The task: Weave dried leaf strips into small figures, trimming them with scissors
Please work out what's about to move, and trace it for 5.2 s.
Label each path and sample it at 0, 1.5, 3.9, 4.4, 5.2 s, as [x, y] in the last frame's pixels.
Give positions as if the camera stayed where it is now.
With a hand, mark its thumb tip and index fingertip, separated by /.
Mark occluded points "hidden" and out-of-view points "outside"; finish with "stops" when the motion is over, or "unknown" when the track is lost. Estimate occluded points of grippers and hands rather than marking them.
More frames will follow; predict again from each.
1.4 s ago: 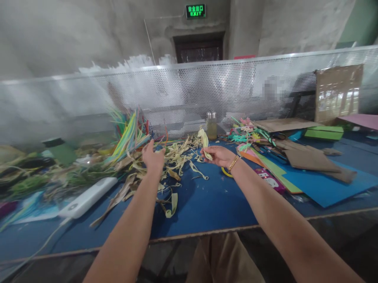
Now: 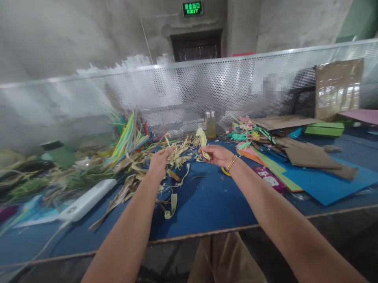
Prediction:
bunch of pale dried leaf strips: [203, 141] [202, 141] [201, 142] [200, 139] [210, 133]
long dried leaf strip: hidden hidden [129, 149] [189, 153] [187, 146]
left hand: [174, 148]/[174, 150] [167, 143]/[164, 144] [131, 140]/[133, 142] [197, 153]/[193, 155] [175, 152]/[173, 154]
right hand: [202, 149]/[200, 151] [200, 149]/[199, 151] [200, 149]/[200, 151] [197, 147]/[195, 148] [206, 141]/[204, 141]

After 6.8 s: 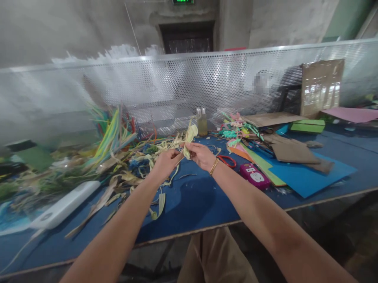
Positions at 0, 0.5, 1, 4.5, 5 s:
bunch of pale dried leaf strips: [190, 137] [202, 131] [194, 135] [192, 139] [191, 139]
wide pale dried leaf strip: [182, 153] [183, 152] [171, 155] hidden hidden
left hand: [186, 156]/[181, 161] [177, 160]/[173, 164] [156, 164]/[151, 162] [139, 147]/[141, 150] unknown
right hand: [185, 145]/[184, 146] [196, 138]/[194, 139] [190, 143]/[189, 144] [190, 145]/[189, 147] [189, 145]/[189, 147]

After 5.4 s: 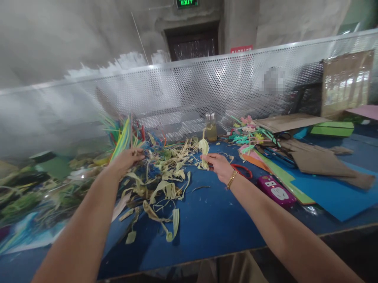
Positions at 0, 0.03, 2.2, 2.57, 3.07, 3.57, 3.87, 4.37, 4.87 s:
bunch of pale dried leaf strips: [204, 149] [204, 149] [203, 149] [203, 150] [203, 150] [203, 150] [203, 150] [193, 158] [205, 149]
narrow dried leaf strip: hidden hidden hidden hidden hidden [161, 165] [161, 162] [175, 169] [201, 132]
right hand: [202, 158]/[202, 158] [202, 158]/[202, 158] [200, 158]/[200, 159] [200, 157]/[200, 159] [200, 157]/[201, 160] [201, 157]/[201, 159] [201, 156]/[200, 158] [189, 167]/[188, 167] [202, 155]/[199, 155]

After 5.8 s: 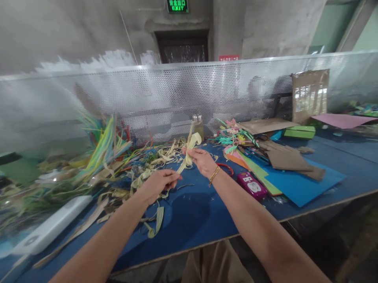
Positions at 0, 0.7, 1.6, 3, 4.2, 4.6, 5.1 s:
bunch of pale dried leaf strips: [192, 145] [193, 142] [180, 155] [163, 157] [184, 159] [181, 157] [182, 156]
narrow dried leaf strip: [184, 164] [151, 153] hidden hidden hidden hidden hidden
left hand: [182, 175]/[181, 181] [161, 166]/[164, 162] [179, 165]/[182, 165] [178, 168]/[177, 167] [179, 172]/[177, 175] [170, 170]/[170, 173] [179, 174]/[179, 174]
right hand: [189, 151]/[187, 152] [189, 149]/[186, 149] [177, 162]/[182, 163] [176, 163]/[175, 157] [184, 155]/[185, 156] [193, 147]/[191, 147] [191, 148]/[193, 152]

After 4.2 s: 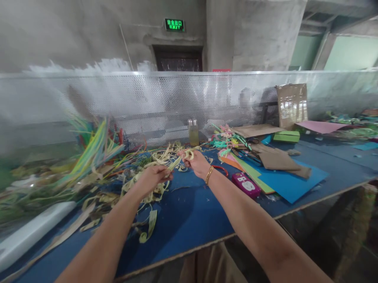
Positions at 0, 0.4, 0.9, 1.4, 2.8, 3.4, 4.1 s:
bunch of pale dried leaf strips: [180, 159] [176, 158] [177, 156] [180, 163] [178, 162] [178, 153] [161, 153]
left hand: [174, 172]/[172, 175] [165, 171]/[165, 173] [174, 174]/[174, 174] [177, 174]/[176, 177] [170, 176]/[168, 181] [169, 161]/[171, 161] [167, 163]/[168, 162]
right hand: [180, 153]/[180, 156] [188, 147]/[187, 148] [187, 148]/[188, 152] [180, 155]/[181, 158] [190, 148]/[189, 147] [187, 152]/[182, 151] [168, 172]/[160, 172]

